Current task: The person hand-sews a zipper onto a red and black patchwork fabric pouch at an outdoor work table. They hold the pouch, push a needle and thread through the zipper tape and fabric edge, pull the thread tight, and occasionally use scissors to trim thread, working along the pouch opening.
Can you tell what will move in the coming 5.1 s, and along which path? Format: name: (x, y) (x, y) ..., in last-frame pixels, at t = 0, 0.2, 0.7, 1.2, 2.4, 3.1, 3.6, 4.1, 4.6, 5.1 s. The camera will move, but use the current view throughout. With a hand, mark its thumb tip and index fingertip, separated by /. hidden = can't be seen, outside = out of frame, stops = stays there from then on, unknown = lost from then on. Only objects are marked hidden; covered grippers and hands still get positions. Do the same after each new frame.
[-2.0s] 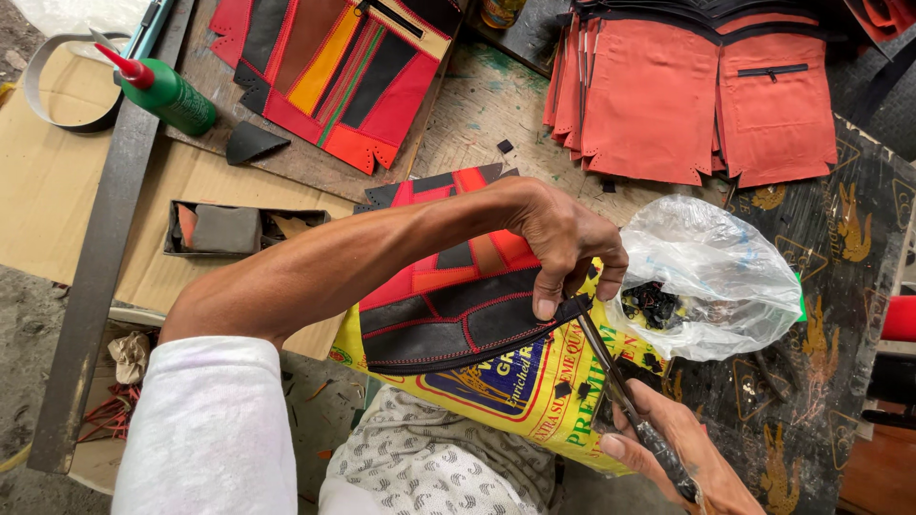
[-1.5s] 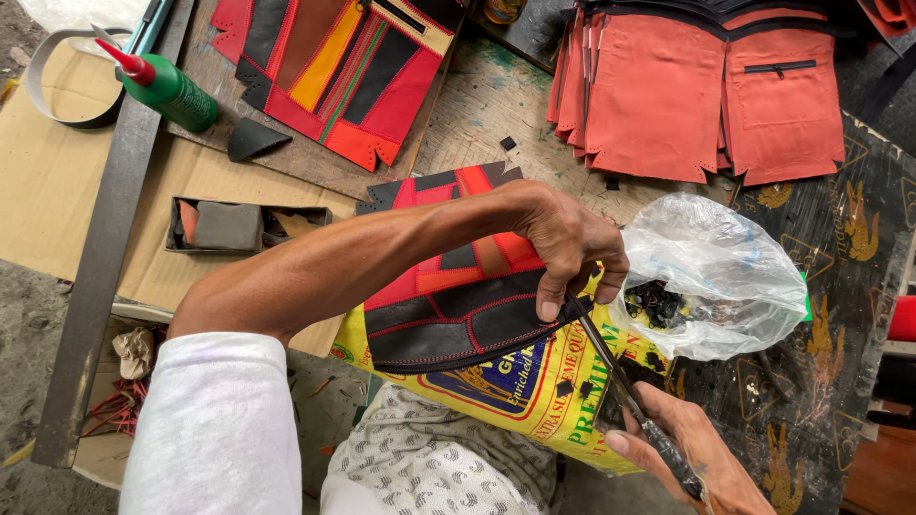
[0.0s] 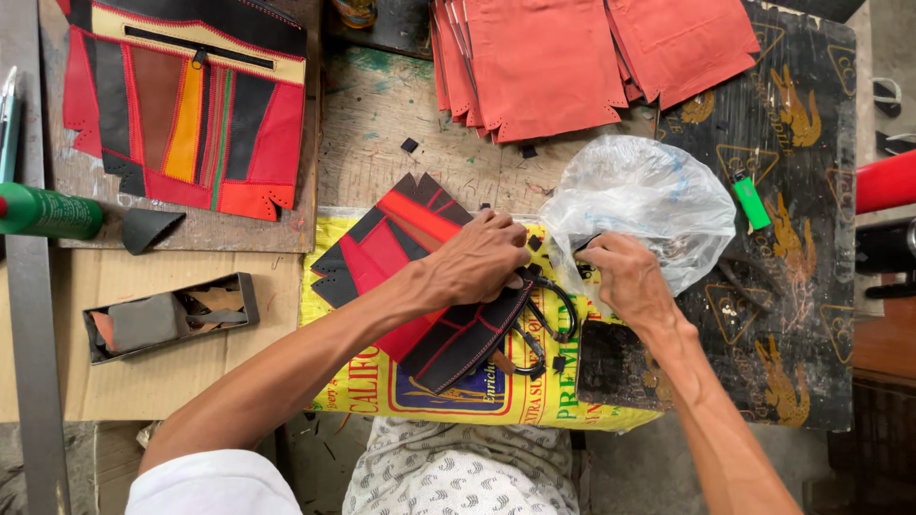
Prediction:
red and black patchwork pouch: (422, 286) (420, 287) (432, 287) (435, 291) (431, 296) (428, 295) (427, 299) stops
small black zipper slider: hidden hidden hidden (577, 238) (541, 262) (524, 264) (536, 272) (531, 278) (528, 272) (525, 259)
left hand: (518, 286)/(522, 263) (499, 307)/(515, 275) (502, 282)/(522, 251) (507, 287)/(534, 239) (511, 289)/(493, 275) (503, 290)/(521, 267) (504, 311)/(540, 286) (509, 298)/(514, 282) (501, 291)/(498, 282) (511, 280)/(497, 282)
right hand: (604, 260)/(581, 253) (610, 273)/(587, 265) (595, 260)/(595, 250) (590, 242)/(578, 232) (561, 264)/(553, 251) (533, 278)/(518, 266) (556, 271)/(551, 262) (549, 280)/(541, 269) (547, 273)/(539, 262) (545, 252)/(535, 243)

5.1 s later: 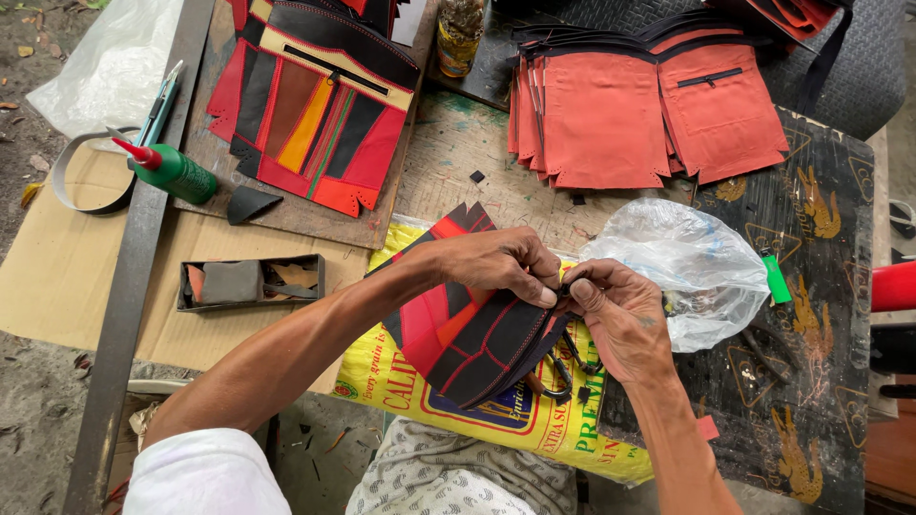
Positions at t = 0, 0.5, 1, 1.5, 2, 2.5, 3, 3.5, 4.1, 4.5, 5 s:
red and black patchwork pouch: (469, 315) (468, 318) (470, 316) (471, 313) (395, 247) (511, 288) (511, 300) (510, 299) (496, 319) (497, 329) (495, 332)
small black zipper slider: (563, 290) (561, 297) (560, 293) (558, 281) outside (528, 184) (529, 200) (520, 192) (530, 231) (534, 247) (537, 256)
left hand: (549, 305)/(533, 306) (549, 306)/(539, 311) (551, 301)/(539, 300) (544, 289)/(541, 287) (318, 15)/(335, 32) (514, 202)/(496, 208) (518, 219)/(509, 220) (508, 211)/(497, 216) (514, 251)/(500, 249) (514, 264)/(507, 262) (517, 273)/(512, 271)
right hand: (582, 286)/(573, 277) (576, 295)/(572, 285) (574, 291)/(570, 282) (591, 288)/(580, 262) (599, 276)/(596, 262) (565, 229)/(565, 215) (561, 248)/(552, 218) (564, 249)/(548, 215) (554, 266)/(575, 224) (545, 279)/(569, 230) (543, 280)/(548, 220)

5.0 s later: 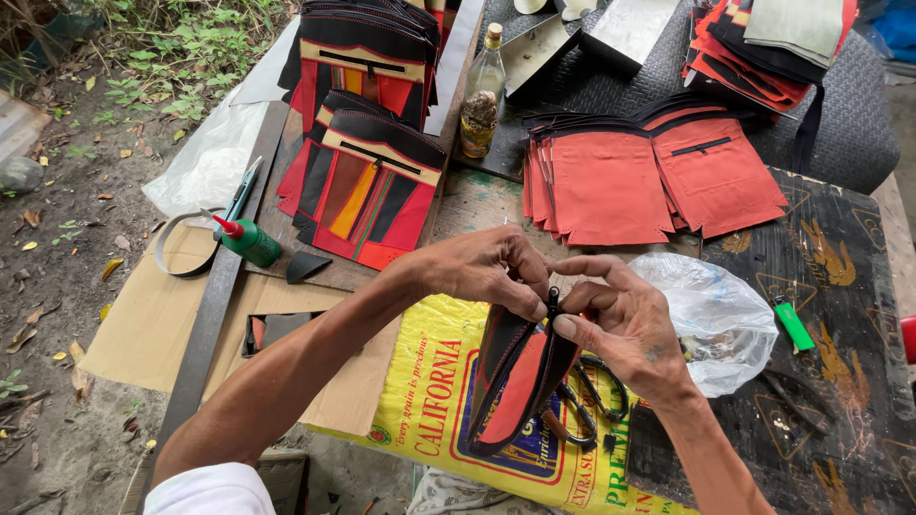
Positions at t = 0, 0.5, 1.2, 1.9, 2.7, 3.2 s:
red and black patchwork pouch: (518, 375) (518, 371) (519, 369) (515, 378) (544, 306) (542, 309)
small black zipper slider: (552, 303) (553, 308) (549, 313) (544, 325) (567, 254) (568, 255)
left hand: (535, 318)/(531, 317) (540, 319)/(539, 320) (538, 316)/(536, 318) (535, 321)/(526, 321) (558, 253)/(563, 254) (558, 252)/(564, 255)
right hand: (561, 326)/(562, 273) (569, 326)/(570, 301) (568, 322)/(563, 297) (561, 333)/(557, 307) (583, 262)/(575, 243) (582, 264)/(577, 243)

